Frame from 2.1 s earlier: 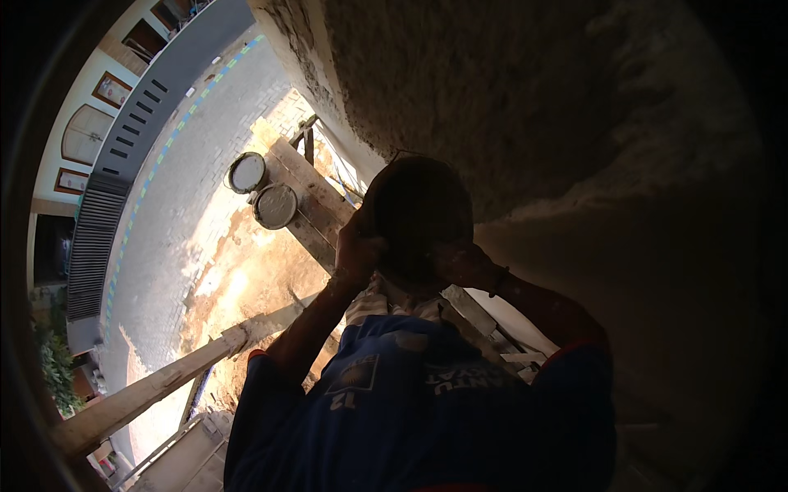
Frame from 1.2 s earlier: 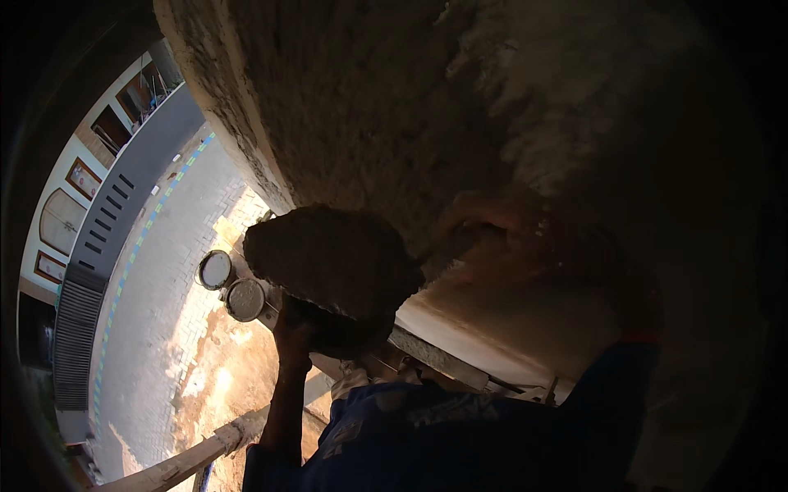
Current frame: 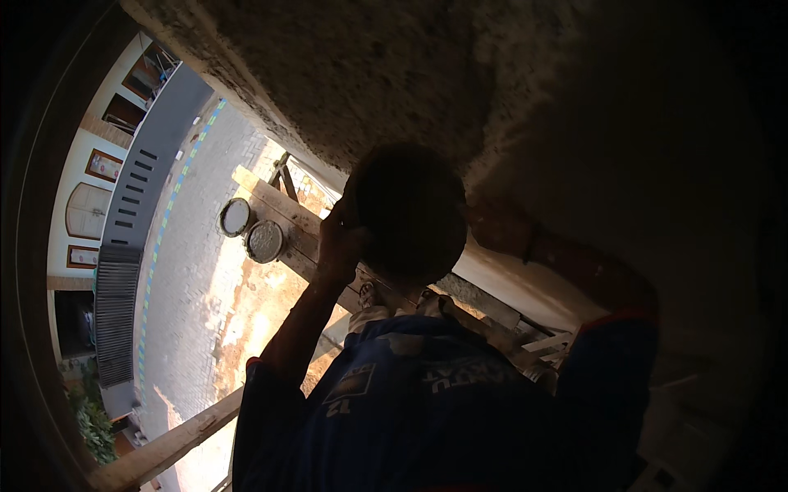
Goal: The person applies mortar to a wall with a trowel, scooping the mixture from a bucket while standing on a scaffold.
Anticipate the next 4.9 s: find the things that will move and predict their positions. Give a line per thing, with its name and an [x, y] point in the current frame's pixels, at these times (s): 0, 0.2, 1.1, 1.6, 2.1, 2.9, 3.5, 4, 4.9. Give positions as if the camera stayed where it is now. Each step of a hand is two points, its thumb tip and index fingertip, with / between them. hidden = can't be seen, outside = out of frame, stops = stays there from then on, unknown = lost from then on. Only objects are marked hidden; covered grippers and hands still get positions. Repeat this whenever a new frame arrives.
black mortar bucket: [406, 215] [418, 220] [369, 261] [377, 241] [389, 231] [396, 230] [371, 217] [351, 230] [299, 271]
pointed masonry trowel: [441, 215] [441, 249] [422, 212] [600, 48] [423, 216] [410, 259] [397, 201] [478, 54] [481, 110]
left hand: [369, 236]/[364, 202] [384, 236]/[380, 203] [349, 243]/[341, 213] [345, 262]/[339, 235] [352, 251]/[349, 212] [360, 251]/[355, 217] [339, 244]/[331, 212] [324, 259]/[314, 234] [284, 293]/[273, 282]
right hand: [473, 223]/[469, 215] [456, 262]/[450, 256] [520, 229]/[504, 182] [646, 56]/[623, 51] [451, 235]/[434, 209] [444, 263]/[432, 263] [458, 219]/[449, 195] [554, 69]/[531, 54] [527, 149]/[532, 125]

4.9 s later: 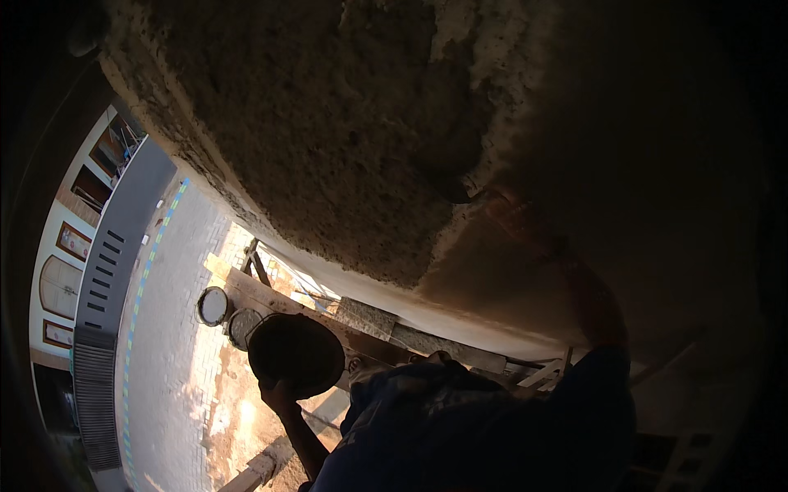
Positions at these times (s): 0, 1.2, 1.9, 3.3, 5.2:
black mortar bucket: [295, 355] [297, 362] [348, 337] [398, 306] [365, 323]
pointed masonry trowel: [449, 184] [296, 77] [433, 322] [405, 327] [442, 262]
left hand: [285, 378]/[271, 369] [288, 397]/[272, 387] [331, 371]/[314, 354] [373, 333]/[358, 302] [347, 352]/[327, 331]
right hand: [493, 211]/[493, 188] [406, 90]/[394, 55] [468, 318]/[459, 309] [432, 334]/[423, 330] [478, 221]/[463, 214]

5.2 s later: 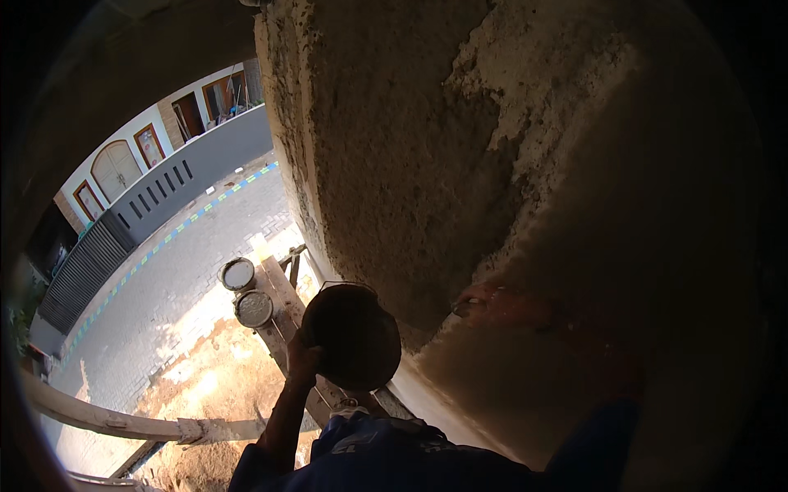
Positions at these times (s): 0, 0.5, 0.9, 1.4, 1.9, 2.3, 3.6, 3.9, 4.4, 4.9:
black mortar bucket: [351, 337] [400, 319] [405, 324] [383, 323] [357, 308] [324, 312] [373, 333] [387, 329] [405, 326] [392, 327]
pointed masonry trowel: [433, 310] [413, 325] [427, 331] [392, 342] [376, 290] [276, 124] [398, 308] [396, 337] [418, 350] [398, 336]
left hand: [324, 351]/[318, 327] [363, 324]/[366, 296] [370, 326]/[373, 300] [347, 330]/[347, 305] [318, 325]/[315, 298] [295, 331]/[289, 302] [338, 339]/[342, 308] [350, 329]/[358, 297] [372, 327]/[377, 294] [358, 337]/[361, 302]
right hand: [475, 287]/[468, 281] [440, 352]/[431, 331] [449, 350]/[445, 336] [412, 361]/[411, 348] [415, 322]/[415, 294] [397, 153]/[388, 94] [426, 316]/[418, 302] [430, 348]/[417, 333] [446, 345]/[439, 342] [431, 357]/[433, 339]

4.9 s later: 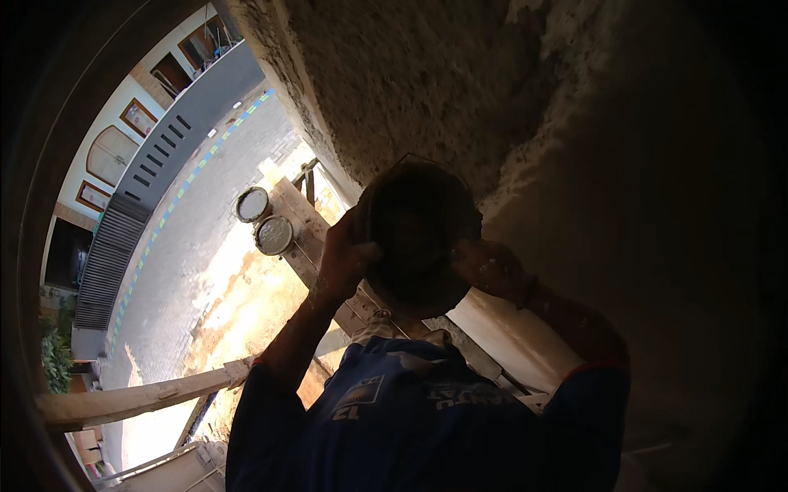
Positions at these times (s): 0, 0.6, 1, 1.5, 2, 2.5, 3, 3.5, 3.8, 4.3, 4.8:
black mortar bucket: [416, 239] [400, 231] [371, 235] [375, 256] [398, 233] [421, 237] [440, 243] [422, 223] [421, 224] [361, 229] [329, 265]
pointed masonry trowel: [425, 246] [442, 216] [484, 136] [637, 62] [439, 213] [449, 221] [457, 259] [434, 244] [441, 224] [347, 137] outside
left hand: [378, 255]/[376, 213] [361, 246]/[357, 207] [336, 252]/[329, 217] [343, 269]/[340, 236] [354, 250]/[356, 201] [374, 240]/[380, 192] [407, 235]/[419, 192] [382, 233]/[383, 188] [374, 228]/[374, 187] [321, 245]/[315, 203] [304, 281]/[293, 247]
right hand: [464, 267]/[464, 247] [517, 248]/[514, 237] [619, 196]/[600, 130] [681, 112]/[672, 85] [485, 248]/[470, 212] [480, 242]/[479, 222] [477, 272]/[469, 264] [462, 273]/[456, 255] [485, 255]/[478, 235] [509, 175]/[496, 89] unknown

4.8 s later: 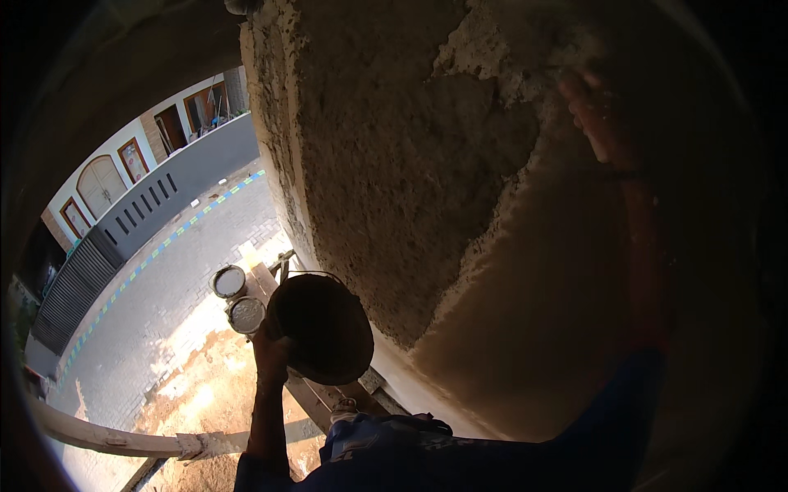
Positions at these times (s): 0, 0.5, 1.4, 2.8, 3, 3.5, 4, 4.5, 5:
black mortar bucket: [319, 328] [375, 326] [404, 326] [408, 293] [395, 285] [343, 299] [359, 328] [378, 329] [357, 333]
pointed masonry trowel: [532, 84] [411, 314] [424, 315] [419, 299] [421, 272] [354, 154] [531, 96] [420, 312] [396, 300]
left hand: [296, 339]/[289, 309] [342, 334]/[342, 302] [371, 316]/[378, 285] [371, 290]/[373, 262] [354, 288]/[354, 257] [311, 313]/[304, 284] [313, 343]/[307, 317] [345, 345]/[339, 320] [317, 339]/[314, 332]
right hand: [565, 93]/[568, 76] [469, 325]/[465, 320] [456, 336]/[457, 320] [453, 327]/[450, 312] [466, 309]/[462, 283] [480, 170]/[454, 139] [546, 124]/[549, 113] [433, 341]/[437, 327] [409, 342]/[412, 331]

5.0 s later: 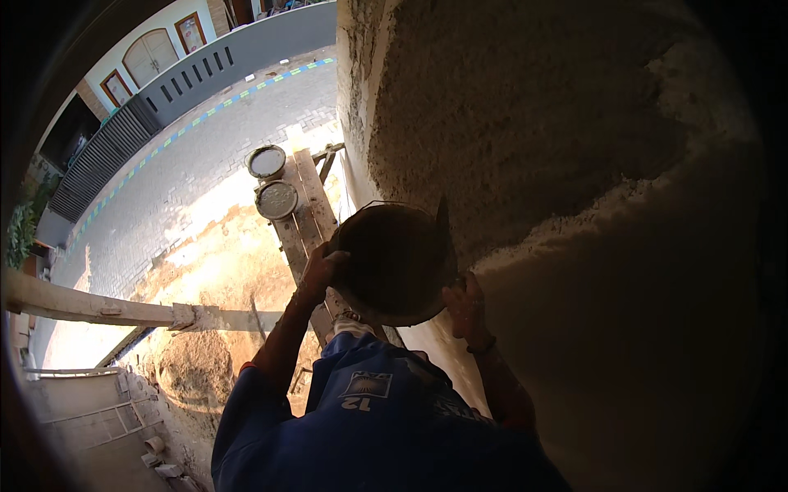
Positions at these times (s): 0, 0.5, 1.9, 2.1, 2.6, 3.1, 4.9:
black mortar bucket: [392, 264] [386, 260] [402, 216] [414, 217] [445, 231] [460, 249] [461, 234]
pointed masonry trowel: [447, 244] [442, 245] [421, 221] [416, 220] [451, 239] [481, 231] [550, 239]
left hand: [345, 260]/[344, 249] [339, 250]/[331, 250] [348, 191]/[347, 161] [366, 196]/[364, 165] [409, 215]/[402, 190] [435, 229]/[435, 207] [410, 211]/[395, 198]
right hand: [445, 294]/[452, 282] [440, 289]/[447, 279] [453, 248]/[448, 227] [440, 250]/[434, 229] [458, 275]/[459, 253] [512, 262]/[513, 238] [609, 346]/[605, 267]

